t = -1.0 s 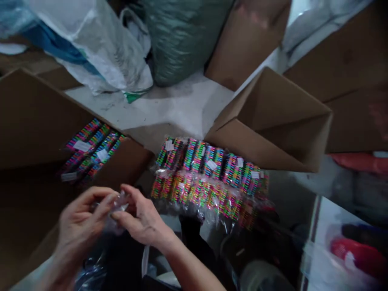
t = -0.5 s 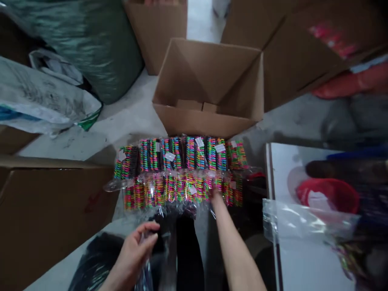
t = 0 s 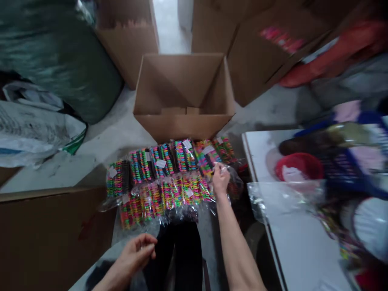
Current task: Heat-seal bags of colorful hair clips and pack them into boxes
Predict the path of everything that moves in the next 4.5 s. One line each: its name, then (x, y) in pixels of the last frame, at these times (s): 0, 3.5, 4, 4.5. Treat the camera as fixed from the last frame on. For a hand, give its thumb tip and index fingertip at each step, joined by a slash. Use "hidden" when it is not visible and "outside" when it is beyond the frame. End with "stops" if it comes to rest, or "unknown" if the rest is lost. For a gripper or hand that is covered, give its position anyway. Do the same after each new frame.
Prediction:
clear bag of multicolored clips on black cards: (185, 155) (185, 155) (185, 155) (195, 167)

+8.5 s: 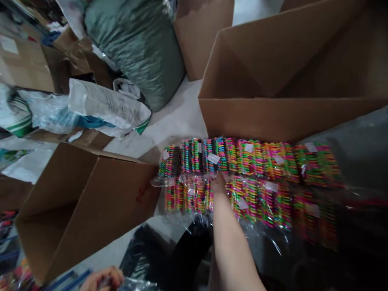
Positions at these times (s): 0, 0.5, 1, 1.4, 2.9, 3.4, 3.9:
clear bag of multicolored clips on black cards: (216, 155) outside hidden outside hidden hidden hidden

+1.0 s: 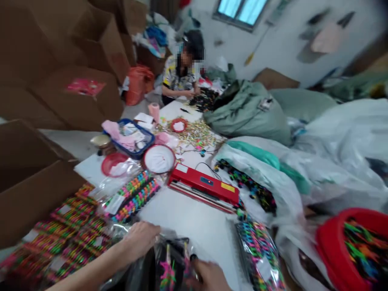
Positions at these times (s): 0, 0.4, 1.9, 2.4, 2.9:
clear bag of multicolored clips on black cards: (258, 252) (258, 252) (258, 252) (261, 252) (244, 247)
clear bag of multicolored clips on black cards: (172, 263) (175, 256) (190, 230) (193, 225) (193, 225)
left hand: (154, 238)/(152, 241) (181, 204)/(182, 201) (200, 186)/(197, 187) (195, 219)/(188, 221) (128, 209)/(124, 205)
right hand: (194, 278)/(189, 267) (216, 224)/(209, 211) (206, 207)/(202, 196) (250, 248)/(258, 248) (237, 248)/(236, 246)

